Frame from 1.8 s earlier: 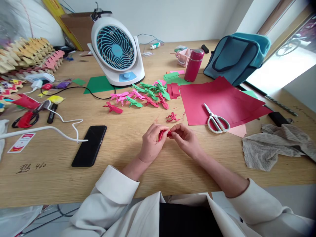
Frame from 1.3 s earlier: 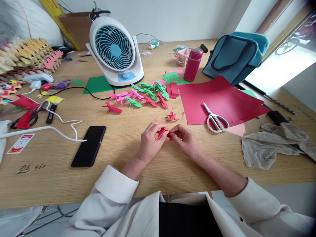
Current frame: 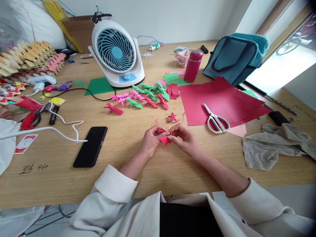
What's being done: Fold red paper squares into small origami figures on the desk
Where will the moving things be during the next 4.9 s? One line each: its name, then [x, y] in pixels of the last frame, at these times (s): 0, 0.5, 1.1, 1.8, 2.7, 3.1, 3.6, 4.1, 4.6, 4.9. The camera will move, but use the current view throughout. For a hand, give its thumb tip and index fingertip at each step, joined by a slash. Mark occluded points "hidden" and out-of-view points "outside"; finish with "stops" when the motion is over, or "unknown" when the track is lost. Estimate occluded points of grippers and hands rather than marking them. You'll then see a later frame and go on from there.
red folded origami paper: [165, 138] [166, 138] [166, 139] [165, 144] [169, 136] [170, 134] [172, 136] [172, 136] [174, 133] [175, 133]
left hand: [171, 132]/[166, 132] [170, 131]/[166, 131] [171, 134]/[169, 133] [170, 139]/[172, 141] [171, 136]/[171, 133] [169, 134]/[170, 133] [170, 134]/[171, 135] [169, 134]/[170, 136] stops
right hand: [168, 137]/[170, 134] [169, 137]/[171, 131] [171, 137]/[173, 133] [170, 142]/[172, 138] [173, 133]/[174, 134] stops

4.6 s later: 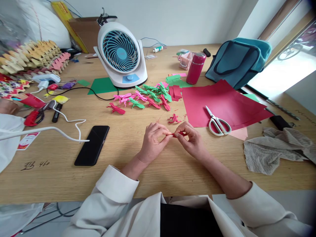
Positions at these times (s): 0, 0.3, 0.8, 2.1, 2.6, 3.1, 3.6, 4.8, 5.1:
red folded origami paper: [176, 134] [177, 134] [175, 133] [174, 131] [173, 132] [172, 132] [170, 131] [173, 136] [172, 136]
left hand: [171, 134]/[171, 136] [171, 134]/[170, 137] [169, 132]/[169, 134] [169, 134]/[171, 130] [168, 131]/[170, 132] [173, 136]/[172, 126] [170, 136]/[172, 128] [170, 137]/[174, 137] [172, 139]/[174, 138]
right hand: [176, 133]/[177, 137] [176, 134]/[177, 137] [177, 133]/[175, 134] [173, 133]/[175, 124] [175, 133]/[176, 130] [176, 131]/[175, 129] [176, 131]/[174, 133] [176, 131]/[178, 134] [176, 131]/[179, 134]

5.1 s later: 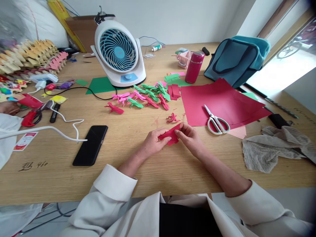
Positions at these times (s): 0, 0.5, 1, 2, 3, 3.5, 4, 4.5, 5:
red folded origami paper: [171, 135] [171, 135] [170, 137] [170, 137] [165, 141] [165, 142] stops
left hand: [170, 138]/[172, 137] [170, 137]/[171, 139] [169, 136]/[168, 141] [168, 135]/[166, 142] [167, 129]/[171, 132] [173, 132]/[173, 133] [172, 134]/[174, 139] [174, 136]/[175, 138] [174, 136]/[175, 135]

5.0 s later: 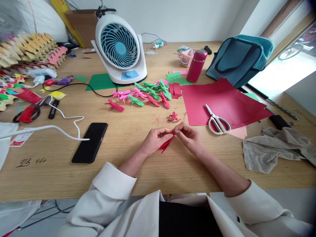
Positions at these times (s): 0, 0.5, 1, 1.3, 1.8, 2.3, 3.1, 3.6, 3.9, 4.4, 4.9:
red folded origami paper: [166, 142] [168, 140] [167, 143] [168, 143] [168, 142] [168, 131] [170, 133] [172, 130] [173, 130] [170, 131] [173, 133]
left hand: [175, 135]/[176, 134] [175, 135]/[175, 136] [175, 135]/[174, 138] [173, 133]/[174, 136] [173, 134]/[174, 135] [172, 133]/[171, 125] [171, 132]/[167, 133] [172, 134]/[171, 134] [171, 133]/[170, 135] [166, 131]/[166, 134] [167, 132]/[170, 135]
right hand: [175, 131]/[175, 133] [172, 133]/[175, 134] [174, 132]/[175, 135] [174, 131]/[176, 134] [176, 131]/[178, 134] [178, 129]/[179, 132] [175, 136]/[173, 136] [174, 138]/[171, 139] [174, 139]/[171, 140] [175, 139]/[167, 139] [171, 136]/[172, 133]

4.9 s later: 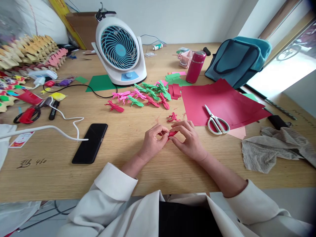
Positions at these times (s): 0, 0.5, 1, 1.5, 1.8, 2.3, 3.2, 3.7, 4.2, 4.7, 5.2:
red folded origami paper: [172, 134] [174, 135] [174, 135] [174, 136] [173, 135] [173, 135] [175, 135] [176, 136] [174, 135] [172, 126] [169, 127]
left hand: [167, 133]/[170, 135] [170, 134]/[171, 134] [169, 134]/[172, 135] [170, 134]/[172, 137] [171, 134]/[173, 135] [170, 133]/[171, 134] [169, 134]/[170, 137] [169, 135]/[170, 138] [169, 134]/[170, 137] [172, 133]/[169, 134] [175, 135]/[171, 134]
right hand: [171, 137]/[171, 133] [173, 134]/[175, 135] [173, 133]/[175, 134] [173, 133]/[175, 136] [176, 130]/[177, 132] [174, 132]/[175, 133] [173, 132]/[176, 135] [171, 134]/[173, 137] [175, 131]/[178, 134] [176, 127]/[175, 128] [172, 132]/[174, 135]

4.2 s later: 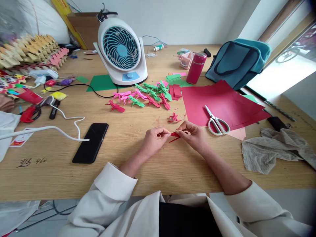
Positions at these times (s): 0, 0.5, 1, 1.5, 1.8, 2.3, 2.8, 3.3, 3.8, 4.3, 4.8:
red folded origami paper: [175, 136] [173, 126] [170, 127] [167, 129] [169, 131] [169, 134] [169, 134] [169, 129] [168, 128] [168, 132] [168, 134]
left hand: [170, 135]/[170, 137] [172, 133]/[169, 134] [175, 135]/[172, 134] [169, 130]/[167, 133] [172, 132]/[169, 133] [172, 131]/[169, 135] [171, 130]/[168, 132] [168, 128]/[163, 134] [168, 129]/[165, 133] [167, 128]/[165, 136] [166, 129]/[165, 138]
right hand: [176, 131]/[179, 134] [177, 128]/[176, 128] [173, 132]/[174, 136] [170, 136]/[172, 139] [169, 137]/[174, 141] [169, 137]/[175, 143] [167, 142]/[177, 146] [168, 138]/[177, 144] [169, 137]/[177, 144] [173, 136]/[170, 132] [173, 137]/[169, 133]

